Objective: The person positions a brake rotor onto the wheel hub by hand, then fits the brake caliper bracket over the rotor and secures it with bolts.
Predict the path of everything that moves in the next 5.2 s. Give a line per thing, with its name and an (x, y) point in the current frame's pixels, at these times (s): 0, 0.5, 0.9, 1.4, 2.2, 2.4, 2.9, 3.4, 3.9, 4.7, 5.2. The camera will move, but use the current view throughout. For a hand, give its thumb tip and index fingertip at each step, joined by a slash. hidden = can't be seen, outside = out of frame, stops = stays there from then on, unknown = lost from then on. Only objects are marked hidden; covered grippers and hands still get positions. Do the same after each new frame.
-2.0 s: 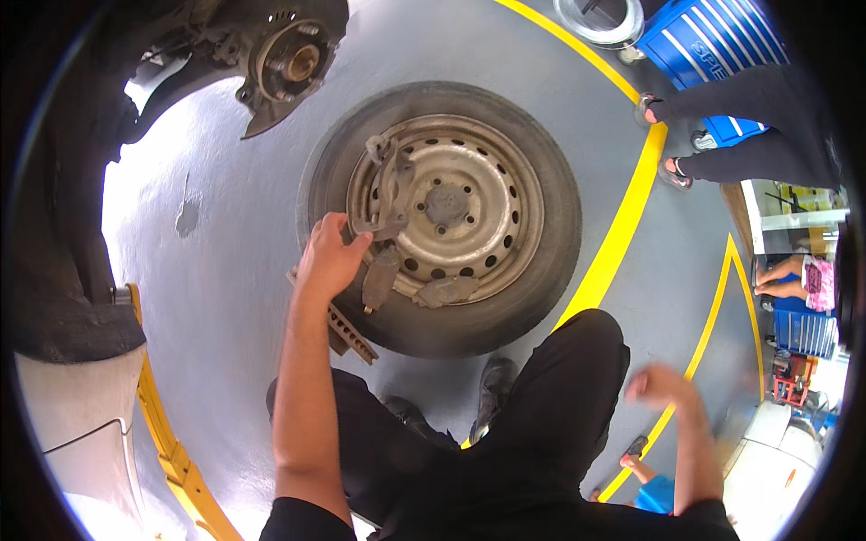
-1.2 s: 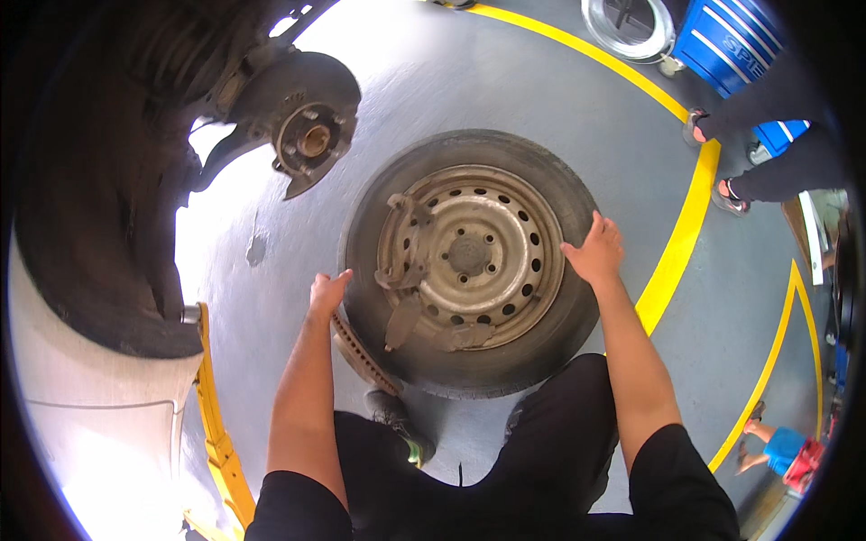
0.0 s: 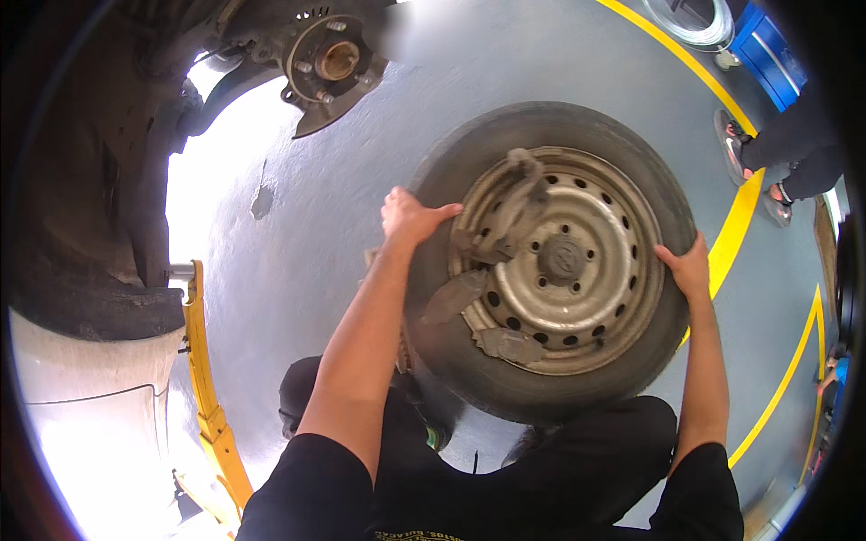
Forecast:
brake rotor disc: (401, 349) (401, 349) (385, 294) (389, 294) (119, 153) (90, 103) (266, 108) (267, 41) (278, 40) stops
left hand: (457, 208)/(401, 197) (351, 245)/(346, 241) (372, 233)/(386, 236) (383, 239)/(403, 252) (189, 70)/(187, 116) (188, 27)/(169, 86) (255, 86)/(249, 104) (247, 36)/(237, 53) (269, 37)/(243, 55) (243, 98)/(222, 111) (239, 116)/(236, 122)
right hand: (658, 249)/(697, 228) (674, 253)/(709, 237) (479, 357)/(486, 331) (399, 338)/(434, 331) (456, 88)/(451, 99) (469, 54)/(452, 72) (438, 85)/(417, 94) (410, 22)/(396, 37) (413, 36)/(389, 44) (395, 12)/(388, 32) outside/(377, 7)

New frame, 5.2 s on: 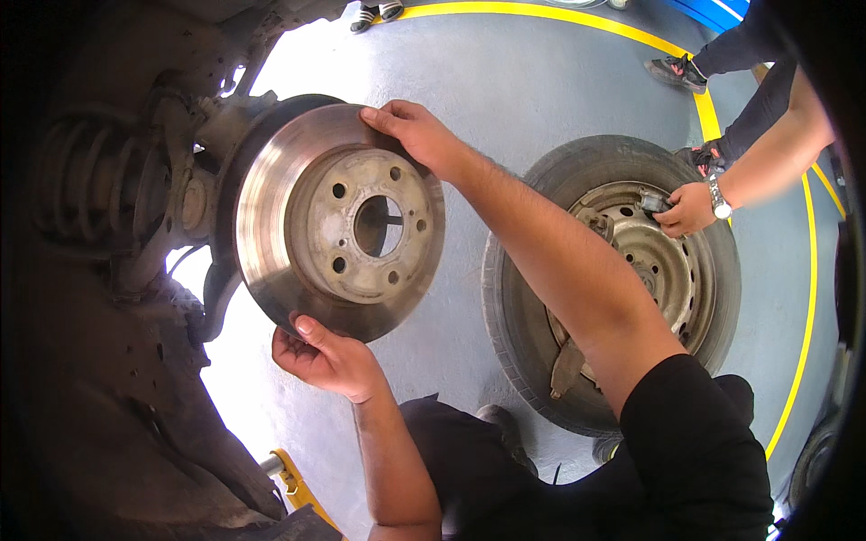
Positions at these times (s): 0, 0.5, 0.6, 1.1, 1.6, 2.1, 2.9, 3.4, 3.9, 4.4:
left hand: (300, 319)/(287, 320) (333, 303)/(310, 305) (333, 302)/(311, 303) (342, 298)/(310, 301) (336, 296)/(304, 300) (325, 292)/(288, 298) (316, 299)/(286, 304) (322, 318)/(255, 337) (593, 298)/(580, 267) (560, 319)/(552, 294)
right hand: (359, 110)/(371, 128) (364, 107)/(374, 123) (367, 107)/(376, 122) (372, 104)/(371, 118) (367, 104)/(361, 116) (357, 117)/(401, 104) (367, 299)/(412, 170) (505, 257)/(513, 166) (671, 318)/(680, 286) (628, 344)/(634, 312)

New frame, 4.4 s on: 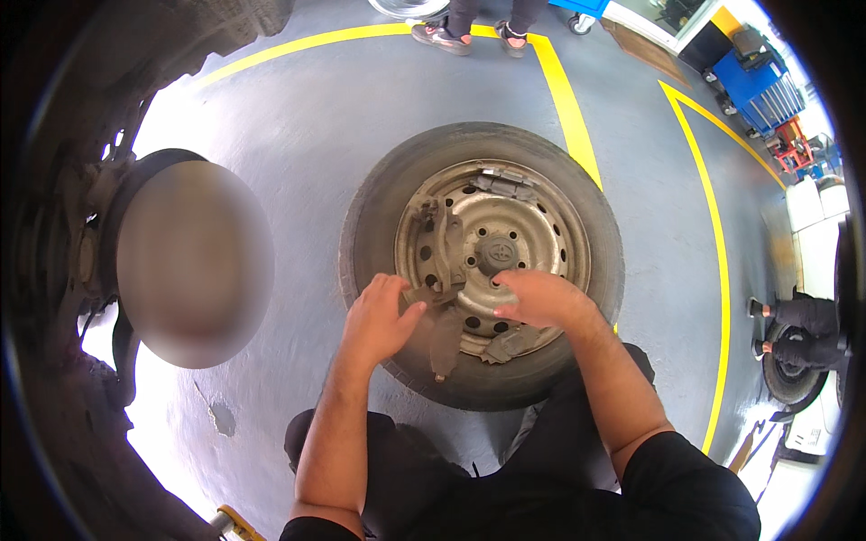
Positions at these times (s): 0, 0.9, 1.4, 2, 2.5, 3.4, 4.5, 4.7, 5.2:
brake caliper bracket: (437, 252) (447, 247) (439, 238) (448, 237) (434, 252) (458, 285) (324, 509) (320, 495) (314, 457)
left hand: (418, 306)/(406, 286) (453, 300)/(434, 270) (467, 273)/(438, 251) (463, 257)/(446, 245) (438, 254)/(435, 243) (438, 327)/(436, 310) outside/(357, 537) outside/(349, 529) (367, 513)/(361, 502)
right hand: (501, 313)/(501, 281) (493, 300)/(490, 270) (499, 305)/(495, 274) (488, 300)/(488, 271) (527, 240)/(530, 224) (493, 318)/(461, 303) (305, 479)/(321, 481) (299, 464)/(314, 457) (325, 412)/(341, 427)

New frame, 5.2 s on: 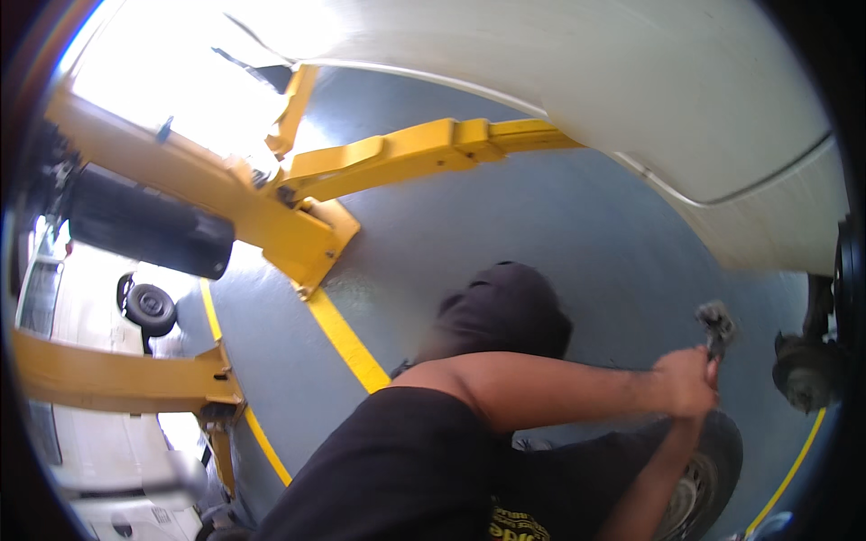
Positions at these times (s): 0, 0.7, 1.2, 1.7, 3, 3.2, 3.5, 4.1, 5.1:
brake caliper bracket: (712, 341) (671, 356) (667, 358) (675, 360) (729, 367) (750, 391) (747, 424) (759, 446) (736, 394)
worn brake pad: (670, 462) (670, 462) (670, 462) (670, 462) (670, 462) hidden hidden hidden (629, 478)
steel mounting bolts: hidden hidden hidden hidden hidden hidden (734, 335) (792, 418) (757, 377)
left hand: (705, 393)/(688, 368) (673, 360)/(665, 355) (661, 350)/(650, 345) (669, 360)/(659, 352) (572, 119)/(559, 109) (614, 171)/(609, 166) (750, 328)/(741, 334) (774, 444)/(781, 425) (748, 394)/(749, 382)
right hand: (712, 363)/(692, 359) (692, 338)/(667, 356) (692, 348)/(666, 366) (693, 356)/(676, 372) (738, 371)/(725, 387) (754, 399)/(742, 416) (747, 442)/(734, 451) (752, 466)/(736, 462) (610, 495)/(633, 487)

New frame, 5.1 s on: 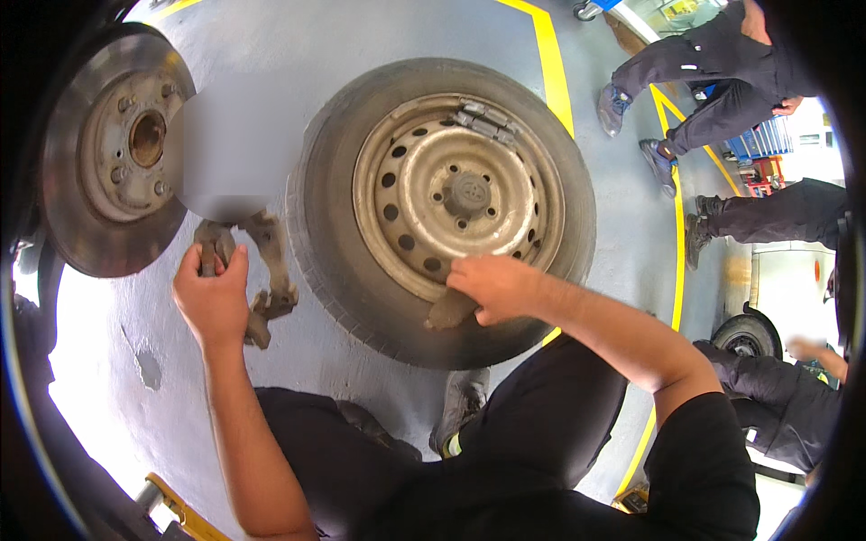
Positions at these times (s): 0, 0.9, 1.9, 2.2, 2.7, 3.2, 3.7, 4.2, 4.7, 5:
steel wheel with tire: (453, 206) (453, 206) (453, 205) (447, 200) (441, 196) (462, 168) (460, 142) (331, 91) stops
brake caliper bracket: (252, 273) (248, 292) (244, 228) (258, 237) (233, 282) (124, 367) (124, 363) (96, 356) (58, 366) (56, 357)
worn brake pad: (451, 307) (394, 145) (392, 153) (392, 153) (392, 153) (392, 153) (392, 153) (392, 153) hidden hidden
worn brake pad: (467, 281) (418, 131) (410, 128) (410, 128) (410, 128) (410, 128) (410, 128) (410, 128) hidden hidden
steel mounting bolts: (207, 256) (209, 286) (235, 247) (258, 254) (197, 291) (81, 381) (88, 384) (67, 386) hidden (50, 412)
left hand: (237, 244)/(223, 268) (237, 274)/(224, 297) (250, 227)/(247, 246) (272, 232)/(267, 251) (218, 271)/(210, 283) (106, 367)/(90, 389) (114, 374)/(102, 379) (89, 364)/(76, 393) (58, 365)/(50, 401) (58, 377)/(56, 414)
right hand: (483, 308)/(457, 283) (418, 137)/(385, 111) (557, 264)/(593, 252) (567, 251)/(599, 237) (575, 213)/(604, 216) (565, 225)/(593, 230) (561, 229)/(587, 232) (572, 228)/(596, 235) (472, 114)/(484, 86) (113, 362)/(102, 337)

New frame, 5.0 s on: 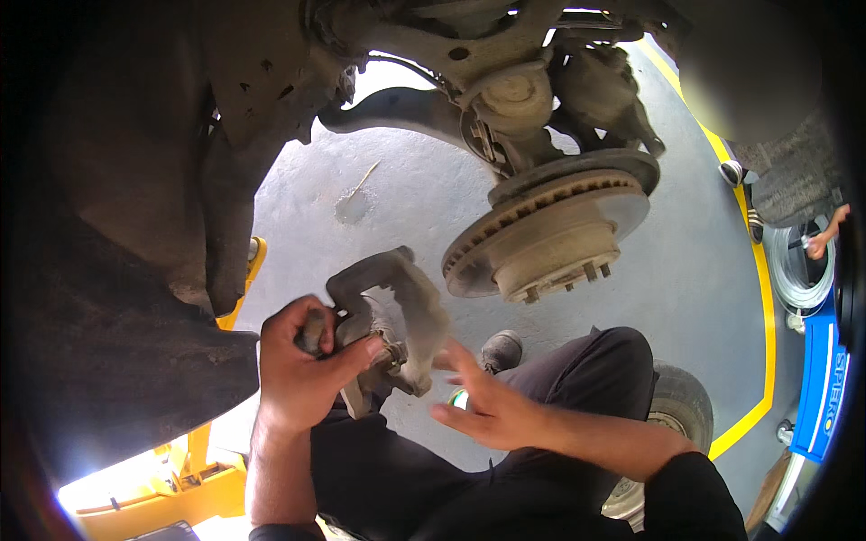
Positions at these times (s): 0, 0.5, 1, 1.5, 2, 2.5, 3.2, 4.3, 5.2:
brake caliper bracket: (387, 325) (405, 337) (458, 351) (453, 349) (406, 351) (391, 253) (442, 229) (479, 260) (471, 256)
left hand: (369, 338)/(323, 347) (300, 327)/(320, 353) (363, 292)/(371, 311) (367, 281)/(380, 308) (352, 309)/(391, 322) (382, 212)/(394, 211) (415, 158)/(439, 175) (466, 210)/(480, 210) (499, 220)/(502, 221)
right hand: (442, 410)/(436, 352) (443, 338)/(426, 328) (472, 322)/(439, 344) (478, 325)/(459, 353) (452, 350)/(421, 334) (460, 330)/(429, 183) (498, 273)/(433, 150) (524, 326)/(472, 192) (540, 308)/(462, 181)

